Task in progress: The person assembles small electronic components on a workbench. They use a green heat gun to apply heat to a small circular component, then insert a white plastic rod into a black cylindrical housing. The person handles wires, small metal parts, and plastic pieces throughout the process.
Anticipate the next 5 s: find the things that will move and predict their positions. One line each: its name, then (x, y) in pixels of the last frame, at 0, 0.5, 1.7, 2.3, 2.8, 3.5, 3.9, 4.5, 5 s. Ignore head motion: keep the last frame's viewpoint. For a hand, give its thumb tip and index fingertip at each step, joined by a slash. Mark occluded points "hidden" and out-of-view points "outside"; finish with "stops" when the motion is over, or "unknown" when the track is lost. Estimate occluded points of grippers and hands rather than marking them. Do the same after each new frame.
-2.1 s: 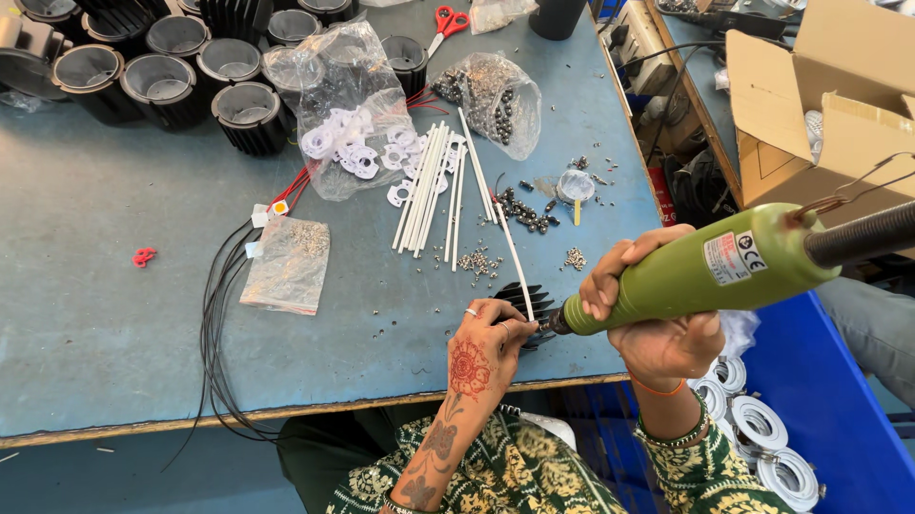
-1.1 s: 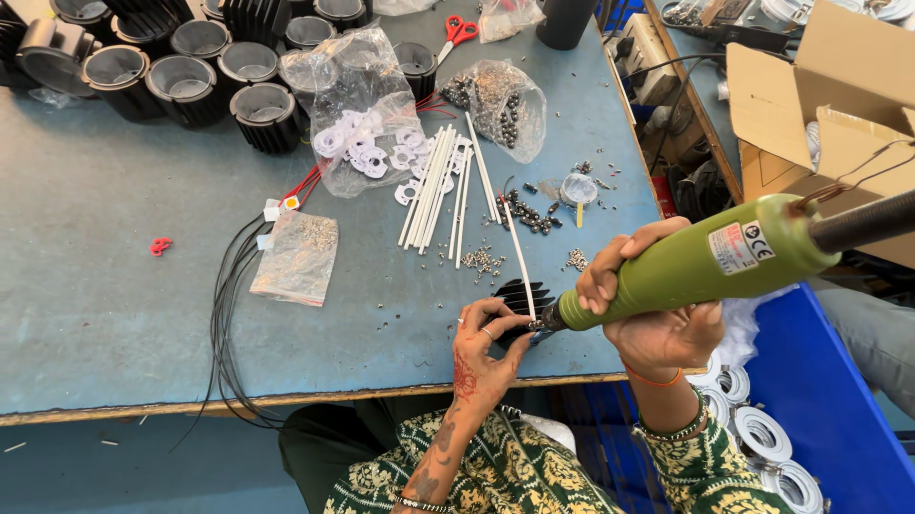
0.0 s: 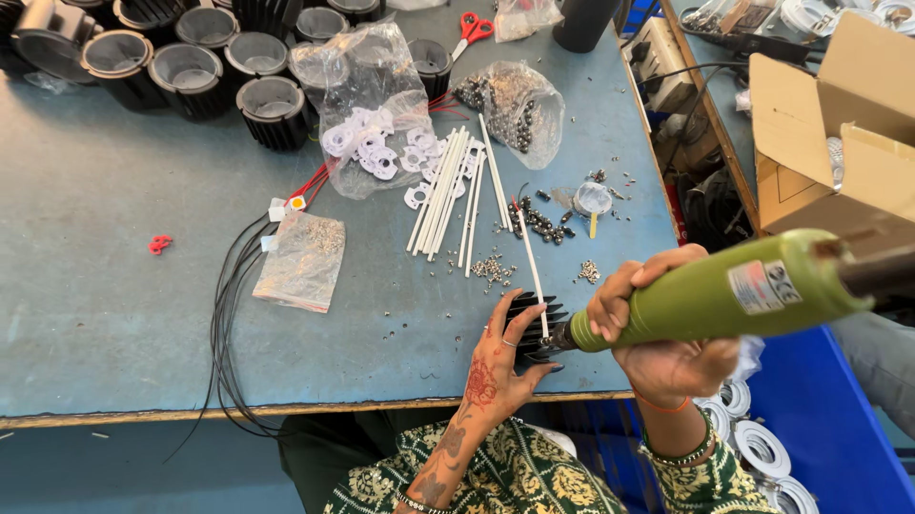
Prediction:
green electric screwdriver: (708, 297) (721, 281) (722, 242) (741, 259) (713, 273) (718, 291) (734, 287) (737, 296) (720, 287)
left hand: (556, 367)/(541, 304) (549, 365)/(556, 323) (555, 357)/(531, 295) (557, 371)/(552, 319) (554, 368)/(560, 331) (555, 369)/(555, 319) (555, 368)/(545, 313) stops
right hand: (739, 339)/(649, 279) (772, 331)/(675, 274) (796, 292)/(691, 231) (820, 328)/(703, 242) (773, 332)/(675, 257) (764, 348)/(668, 266) (784, 335)/(675, 265) (779, 333)/(677, 272) (753, 341)/(661, 267)

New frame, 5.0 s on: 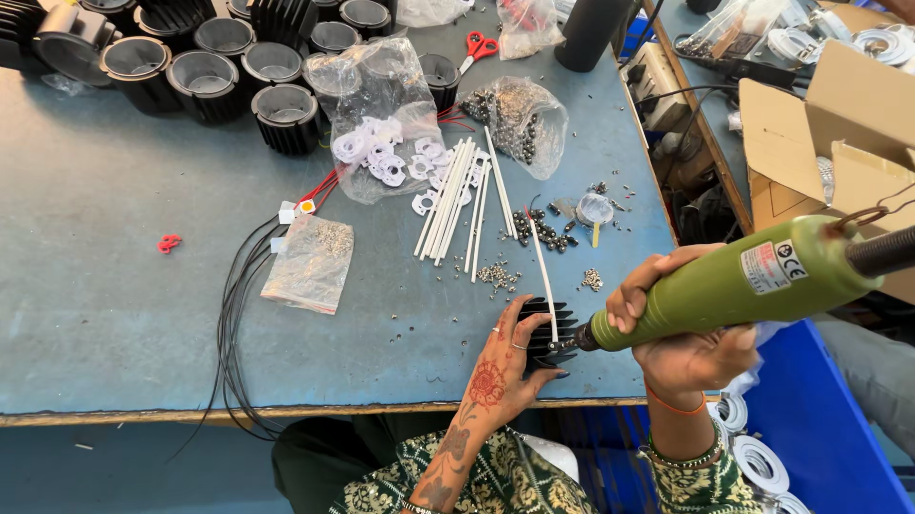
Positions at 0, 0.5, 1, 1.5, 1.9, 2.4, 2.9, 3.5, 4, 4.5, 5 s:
green electric screwdriver: (722, 288) (693, 243) (709, 246) (714, 266) (703, 248) (715, 254) outside outside stops
black finned housing with white sleeved wire: (548, 334) (549, 331) (549, 331) (548, 330) (548, 327) (551, 324) (541, 331) (551, 373) (692, 385) (668, 349) (659, 343)
left hand: (561, 374)/(548, 315) (562, 371)/(548, 311) (563, 371)/(551, 312) (565, 368)/(551, 311) (564, 363)/(548, 309) (564, 363)/(548, 306) (554, 369)/(513, 299) (497, 362)/(550, 348) (564, 383)/(569, 358) (522, 359)/(531, 344) (379, 286)/(378, 270)
right hand: (761, 336)/(668, 268) (783, 325)/(677, 267) (775, 328)/(678, 269) (771, 307)/(671, 270) (764, 309)/(671, 266) (790, 333)/(685, 282) (882, 340)/(855, 226) (619, 389)/(621, 353) (738, 390)/(743, 370) (700, 344)/(708, 329) (674, 335)/(699, 323)

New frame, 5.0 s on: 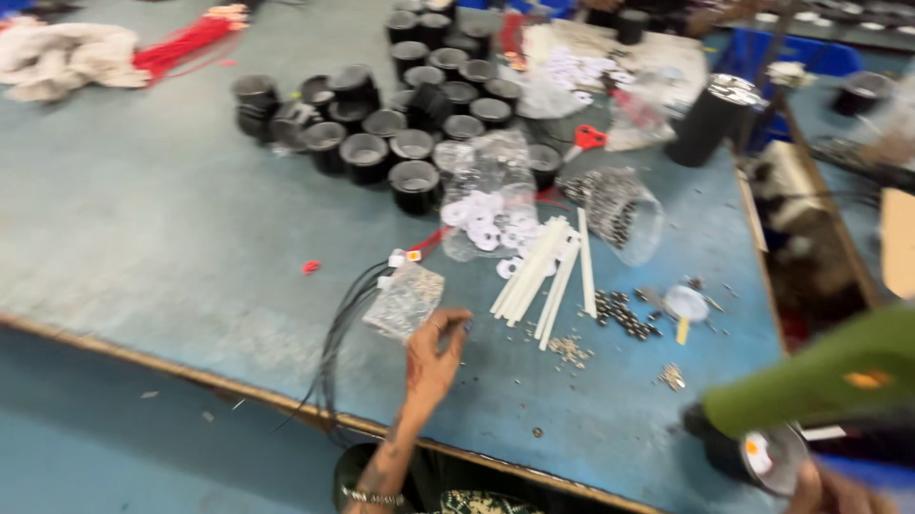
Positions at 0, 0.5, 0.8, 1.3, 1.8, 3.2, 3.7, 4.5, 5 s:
empty black cylindrical housing: (415, 186) (415, 186) (415, 192) (534, 381) (596, 428) stops
white plastic LED holder ring: hidden hidden hidden hidden hidden (455, 402) (455, 402) (476, 366) (484, 413)
LED chip with red and black wires: (385, 281) (385, 281) (385, 281) (385, 281) (385, 281) hidden (391, 271) (135, 243) (483, 433)
left hand: (463, 329)/(465, 315) (416, 223)/(403, 182) (416, 216)/(407, 201) (495, 401)/(504, 383) (512, 372)/(519, 354) (399, 297)/(401, 290) (358, 282)/(357, 280) (147, 280)/(143, 273) (467, 453)/(470, 439)
right hand: (771, 445)/(805, 439) (585, 416)/(593, 413) (580, 421)/(584, 420) (630, 453)/(633, 440) (648, 452)/(646, 436) (633, 451)/(635, 437) (651, 460)/(654, 449) (471, 380)/(477, 361) (499, 426)/(489, 417)

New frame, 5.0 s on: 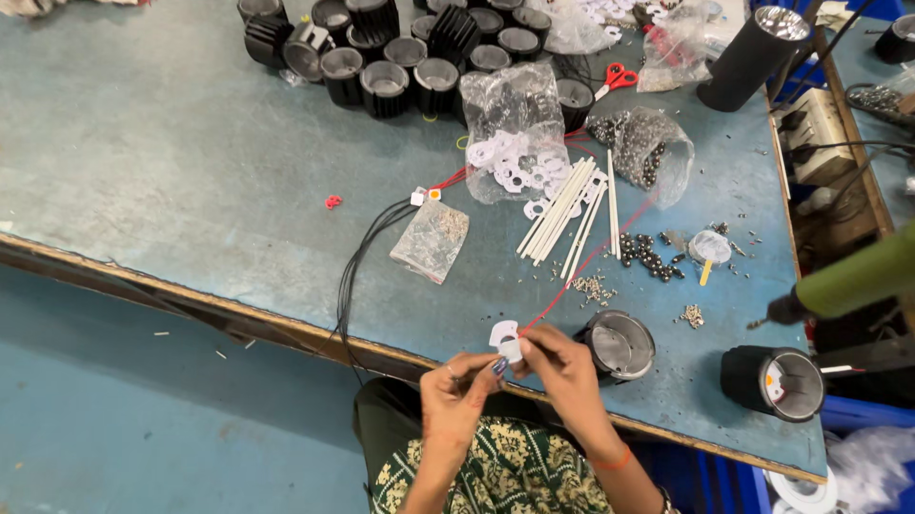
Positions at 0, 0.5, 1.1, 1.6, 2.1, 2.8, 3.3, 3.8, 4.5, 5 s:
white plastic LED holder ring: (505, 338) (526, 374) (577, 457) (590, 430) (591, 433) (587, 413) (597, 398) (575, 407) (568, 415) (566, 402)
LED chip with red and black wires: (509, 351) (530, 371) (618, 448) (619, 414) (616, 411) (593, 405) (597, 400) (590, 388) stops
left hand: (495, 366)/(497, 355) (508, 385)/(514, 372) (565, 458)/(578, 449) (585, 429)/(593, 407) (588, 423)/(596, 409) (576, 408)/(575, 399) (582, 401)/(594, 381) (568, 407)/(579, 385) (560, 407)/(573, 401) (557, 398)/(565, 392)
right hand: (525, 344)/(514, 337) (555, 381)/(566, 358) (627, 461)/(631, 451) (622, 429)/(624, 425) (619, 425)/(623, 416) (601, 416)/(608, 406) (603, 397)/(611, 380) (589, 402)/(592, 392) (591, 405)/(586, 397) (727, 287)/(731, 286)

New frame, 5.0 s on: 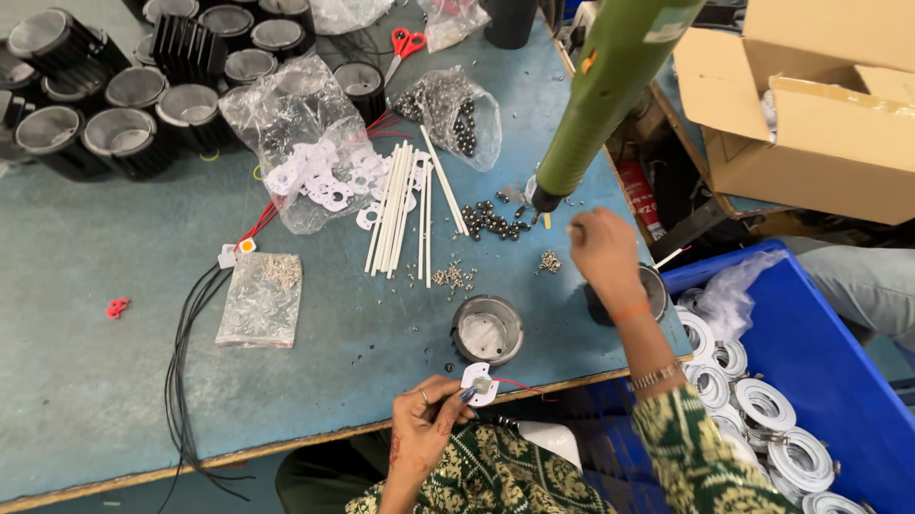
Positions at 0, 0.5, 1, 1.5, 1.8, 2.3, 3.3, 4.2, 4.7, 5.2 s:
white plastic LED holder ring: (480, 384) (467, 370) (465, 369) (470, 371) (469, 374) (470, 374) (495, 362) (501, 358) (497, 355) (491, 353)
LED chip with red and black wires: (482, 384) (468, 370) (467, 371) (471, 374) (470, 376) (473, 375) (496, 361) (502, 356) (500, 354) (494, 351)
small yellow paste spatula: (546, 220) (546, 208) (548, 173) (546, 179) (545, 184) (583, 206) (702, 276) (521, 362) (513, 363) (508, 355)
left hand: (463, 394)/(469, 384) (451, 379)/(458, 371) (448, 377)/(456, 371) (452, 381)/(461, 372) (452, 384)/(461, 375) (452, 383)/(461, 374) (478, 372)/(483, 363) (487, 368)/(494, 356) (481, 363)/(489, 354) (475, 362)/(485, 354)
right hand: (570, 228)/(573, 226) (543, 217)/(553, 213) (561, 176)/(558, 174) (555, 186)/(543, 186) (555, 186)/(546, 184) (562, 181)/(564, 169) (722, 299)/(711, 286) (541, 374)/(536, 359) (530, 385)/(522, 359) (545, 390)/(525, 359)

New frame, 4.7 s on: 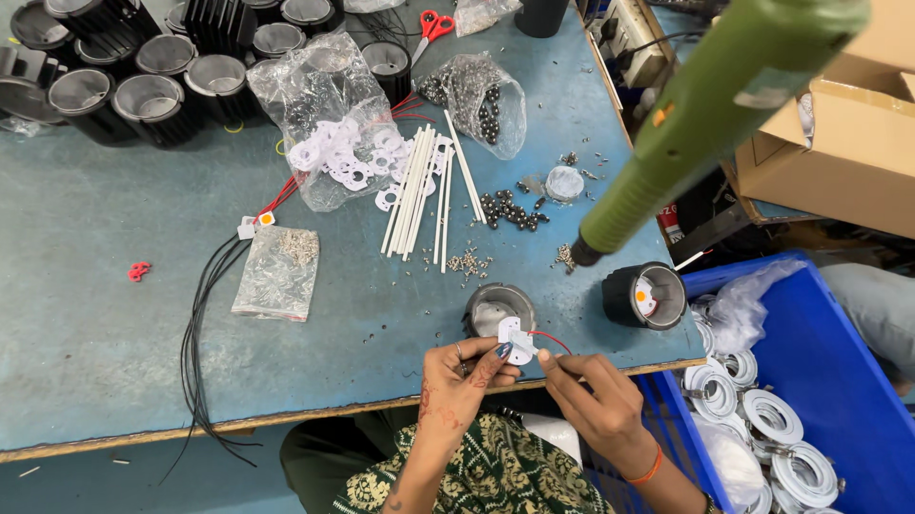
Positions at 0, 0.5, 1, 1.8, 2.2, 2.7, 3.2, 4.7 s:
white plastic LED holder ring: (516, 341) (511, 339) (500, 339) (475, 344) (472, 356) (447, 358) (482, 360) (497, 330)
LED chip with red and black wires: (519, 341) (514, 338) (501, 339) (478, 344) (475, 356) (449, 358) (484, 360) (498, 330)
small yellow paste spatula: (535, 351) (530, 343) (709, 265) (611, 202) (573, 178) stops
left hand: (500, 349)/(508, 340) (495, 348)/(503, 339) (482, 352)/(489, 342) (458, 355)/(465, 345) (454, 366)/(463, 357) (430, 369)/(438, 362) (460, 367)/(471, 357) (468, 339)/(484, 325)
right hand: (550, 374)/(545, 348) (564, 380)/(547, 348) (724, 279)/(724, 268) (602, 192)/(599, 169) (579, 339)/(597, 340) (489, 356)/(492, 266) (519, 357)/(511, 323) (518, 328)/(509, 318)

